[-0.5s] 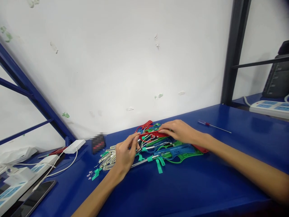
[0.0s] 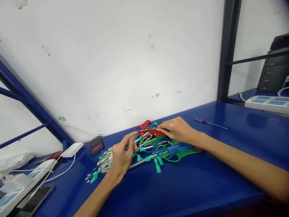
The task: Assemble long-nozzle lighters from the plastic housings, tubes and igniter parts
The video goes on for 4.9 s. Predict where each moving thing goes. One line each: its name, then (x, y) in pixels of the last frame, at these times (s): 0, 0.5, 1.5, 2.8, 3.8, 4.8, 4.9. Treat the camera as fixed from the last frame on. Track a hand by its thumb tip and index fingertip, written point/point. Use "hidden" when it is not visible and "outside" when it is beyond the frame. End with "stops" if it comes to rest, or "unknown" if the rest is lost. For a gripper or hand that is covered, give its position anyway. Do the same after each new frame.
red plastic lighter housing half: (154, 133) (153, 130) (159, 123) (155, 123) (159, 118) (153, 119) (154, 121)
right hand: (158, 134)/(157, 128) (159, 133)/(158, 127) (164, 126)/(163, 121) (163, 127)/(162, 122) (164, 126)/(162, 118) stops

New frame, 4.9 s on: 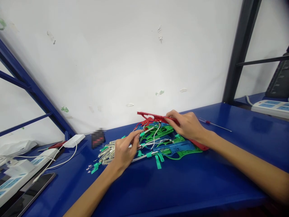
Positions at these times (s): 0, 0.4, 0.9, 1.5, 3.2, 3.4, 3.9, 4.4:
red plastic lighter housing half: (157, 118) (159, 117) (159, 118) (159, 120) (153, 127) (153, 127) (148, 132) (146, 134)
metal nozzle tube with white wires and black igniter: (141, 136) (142, 135) (142, 135) (142, 135) (145, 139) (147, 140) (148, 142) (149, 143)
left hand: (138, 135)/(143, 132) (138, 135)/(143, 132) (138, 135)/(143, 132) (138, 135)/(142, 132) (147, 138)/(146, 138) (149, 139)/(149, 137) (149, 140)/(151, 139) (151, 138)/(149, 149)
right hand: (165, 123)/(165, 116) (165, 123)/(165, 117) (165, 124)/(165, 118) (164, 126)/(164, 120) (159, 135)/(158, 128) (158, 135)/(158, 128) (155, 140)/(156, 134) (155, 143)/(155, 137)

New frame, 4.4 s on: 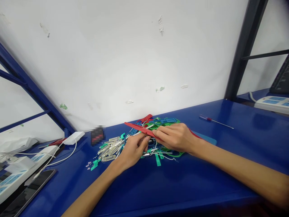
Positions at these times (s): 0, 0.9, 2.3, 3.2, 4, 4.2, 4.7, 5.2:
red plastic lighter housing half: (145, 131) (154, 129) (149, 130) stops
metal nozzle tube with white wires and black igniter: (148, 140) (143, 136) (142, 144) (143, 137) stops
left hand: (150, 136)/(148, 146) (145, 131)/(146, 139) (145, 130)/(149, 145) (147, 136)/(149, 139) (144, 135)/(145, 140) (143, 134)/(143, 141) (140, 135)/(142, 136) (144, 136)/(145, 133)
right hand: (154, 141)/(154, 134) (157, 129)/(154, 121) (155, 138)/(158, 136) (157, 134)/(156, 132) (157, 132)/(159, 129) (157, 132)/(157, 129) (157, 134)/(158, 132) (156, 133)/(158, 132)

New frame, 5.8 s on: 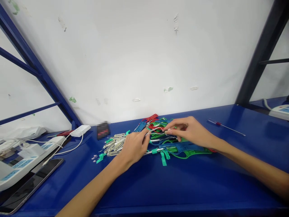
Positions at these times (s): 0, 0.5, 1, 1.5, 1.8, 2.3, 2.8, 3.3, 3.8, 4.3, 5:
metal nozzle tube with white wires and black igniter: (149, 134) (148, 135) (148, 133) (148, 133) (150, 136) (154, 149) (164, 175) (162, 174) (162, 174) (163, 175) (162, 172)
left hand: (150, 135)/(148, 137) (151, 136)/(151, 132) (149, 132)/(149, 135) (150, 133)/(150, 136) (153, 137)/(154, 139) (159, 150)/(157, 155) (177, 180)/(174, 181) (174, 174)/(175, 182) (189, 177)/(188, 173) (189, 177)/(191, 176) (187, 173)/(189, 173)
right hand: (165, 133)/(165, 132) (165, 132)/(165, 132) (165, 133)/(165, 132) (164, 133)/(161, 126) (164, 133)/(163, 131) (171, 143)/(169, 143) (189, 172)/(185, 173) (190, 172)/(188, 171) (191, 173)/(189, 172) (191, 173)/(192, 174) (190, 171)/(191, 173)

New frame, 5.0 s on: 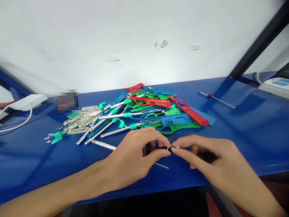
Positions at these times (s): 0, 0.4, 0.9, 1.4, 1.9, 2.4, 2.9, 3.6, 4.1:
left hand: (169, 152)/(171, 151) (168, 152)/(172, 151) (167, 150)/(175, 150) (168, 150)/(172, 151) (169, 151)/(172, 149) (167, 149)/(173, 148) (169, 149)/(176, 149) (168, 150)/(174, 149) (168, 149)/(177, 151)

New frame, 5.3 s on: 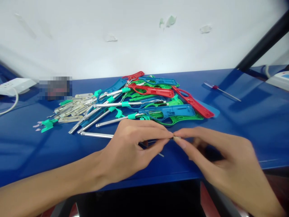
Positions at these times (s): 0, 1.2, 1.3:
left hand: (167, 138)/(178, 141) (164, 133)/(175, 135) (164, 133)/(174, 133)

